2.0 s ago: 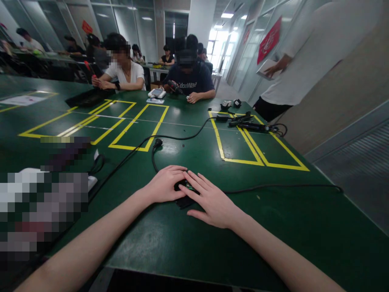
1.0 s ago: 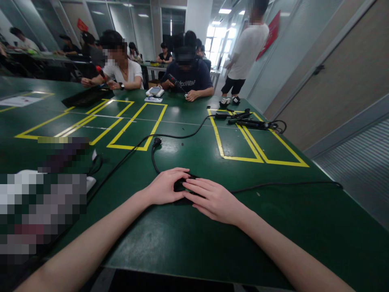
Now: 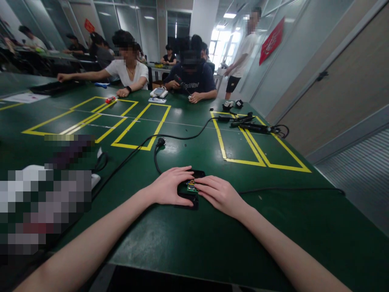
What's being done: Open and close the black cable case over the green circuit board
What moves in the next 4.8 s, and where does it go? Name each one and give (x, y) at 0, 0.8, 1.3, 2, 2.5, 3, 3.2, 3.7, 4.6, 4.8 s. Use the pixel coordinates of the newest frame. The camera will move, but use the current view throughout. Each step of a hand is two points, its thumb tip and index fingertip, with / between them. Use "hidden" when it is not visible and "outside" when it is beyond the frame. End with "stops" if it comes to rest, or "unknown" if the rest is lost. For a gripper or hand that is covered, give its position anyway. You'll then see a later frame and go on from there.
green circuit board on black power cord: (191, 187) (191, 187) (192, 178) (194, 186) (195, 189) stops
left hand: (192, 207)/(196, 180) (188, 185)/(187, 185) (186, 176)/(186, 179) (187, 171)/(179, 182) (188, 176)/(181, 184) (188, 177)/(181, 184) (188, 179)/(182, 184) (188, 179)/(183, 184) stops
right hand: (201, 192)/(192, 189) (198, 206)/(192, 197) (200, 193)/(195, 184) (208, 180)/(211, 188) (207, 182)/(211, 192) (207, 186)/(206, 190) (207, 188)/(205, 191) (208, 188)/(207, 191) (206, 186)/(199, 186) (206, 187)/(198, 186)

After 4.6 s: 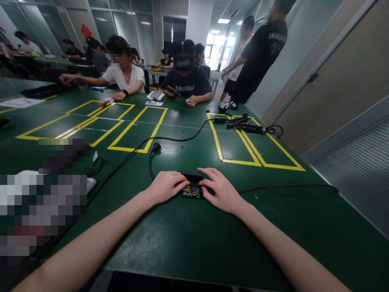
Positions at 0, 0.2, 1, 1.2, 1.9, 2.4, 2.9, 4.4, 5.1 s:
black cable case lid: (193, 178) (192, 177) (191, 190) (190, 190) (191, 191) (192, 191) (194, 190) (194, 191) (191, 193)
left hand: (188, 181)/(185, 186) (188, 183)/(182, 187) (192, 200)/(194, 187) (192, 200)/(193, 187) (193, 200)/(195, 187) (192, 201)/(194, 189) (191, 198)/(195, 185) (194, 197)/(194, 189) (197, 199)/(189, 188)
right hand: (203, 187)/(197, 187) (203, 188)/(195, 187) (199, 196)/(207, 201) (199, 195)/(208, 199) (201, 196)/(208, 196) (200, 196)/(201, 191) (199, 196)/(197, 188) (195, 197)/(195, 191) (200, 197)/(195, 188)

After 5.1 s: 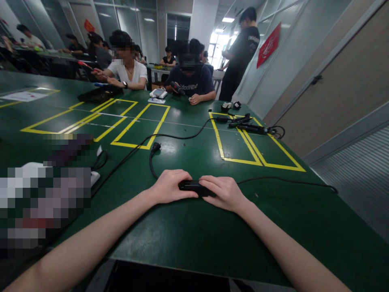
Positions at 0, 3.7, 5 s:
black cable case base: (196, 193) (266, 162) hidden
left hand: (199, 195)/(191, 185) (193, 188)/(197, 189) (193, 189)/(196, 191)
right hand: (201, 193)/(197, 185) (270, 161)/(275, 161) unknown

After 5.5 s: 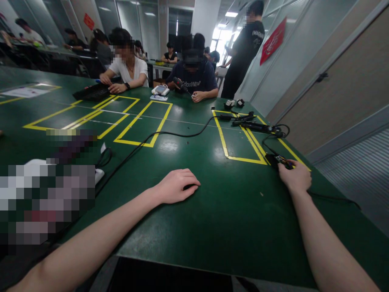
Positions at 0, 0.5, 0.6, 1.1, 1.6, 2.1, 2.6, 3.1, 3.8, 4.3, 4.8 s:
green circuit board on black power cord: hidden hidden (265, 161) (228, 163) (195, 211) (196, 198) (195, 195) (197, 195) (197, 188) (197, 184) (196, 198)
black cable case lid: hidden hidden hidden hidden (194, 193) (192, 189) (201, 175) stops
black cable case base: hidden hidden (252, 158) (221, 168) (198, 193) stops
left hand: (197, 187)/(200, 190) (197, 187)/(200, 189) (197, 187)/(200, 189) (197, 187)/(200, 189) (205, 208)/(199, 193) (201, 221)/(193, 194) (199, 214)/(200, 182) (198, 210)/(201, 179) (188, 185)/(190, 183) (186, 180)/(185, 181) (182, 193)/(181, 193)

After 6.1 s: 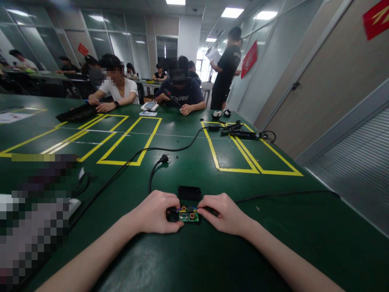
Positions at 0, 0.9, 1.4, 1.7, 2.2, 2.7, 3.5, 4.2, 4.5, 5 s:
left hand: (178, 223)/(175, 218) (173, 208)/(176, 208) (178, 205)/(175, 211) (178, 200)/(179, 204) (177, 197)/(176, 197) (180, 197)/(179, 189) (180, 194)/(181, 193) (177, 184)/(180, 192) stops
right hand: (198, 211)/(200, 214) (199, 208)/(200, 209) (203, 202)/(206, 208) (203, 204)/(208, 210) (204, 202)/(199, 194) (202, 197)/(197, 191) (200, 199)/(196, 190) (201, 198)/(196, 191) (201, 199)/(196, 191) (205, 197)/(198, 192)

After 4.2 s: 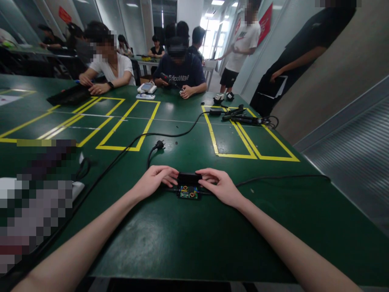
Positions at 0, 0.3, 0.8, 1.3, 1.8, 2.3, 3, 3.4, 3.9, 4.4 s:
black cable case lid: (189, 179) (189, 180) (190, 180) (190, 186) stops
left hand: (176, 169)/(179, 176) (175, 169)/(179, 176) (176, 171)/(179, 177) (176, 170)/(180, 180) (177, 172)/(180, 181) (183, 198)/(184, 185) (182, 198)/(181, 189) (183, 200)/(183, 189) (178, 195)/(188, 184) (184, 193)/(188, 184)
right hand: (198, 182)/(194, 175) (199, 182)/(194, 175) (203, 180)/(196, 176) (203, 188)/(197, 185) (198, 199)/(193, 187) (197, 198)/(189, 189) (195, 198)/(192, 191) (194, 200)/(192, 192) (194, 196)/(190, 188) (191, 195)/(188, 186)

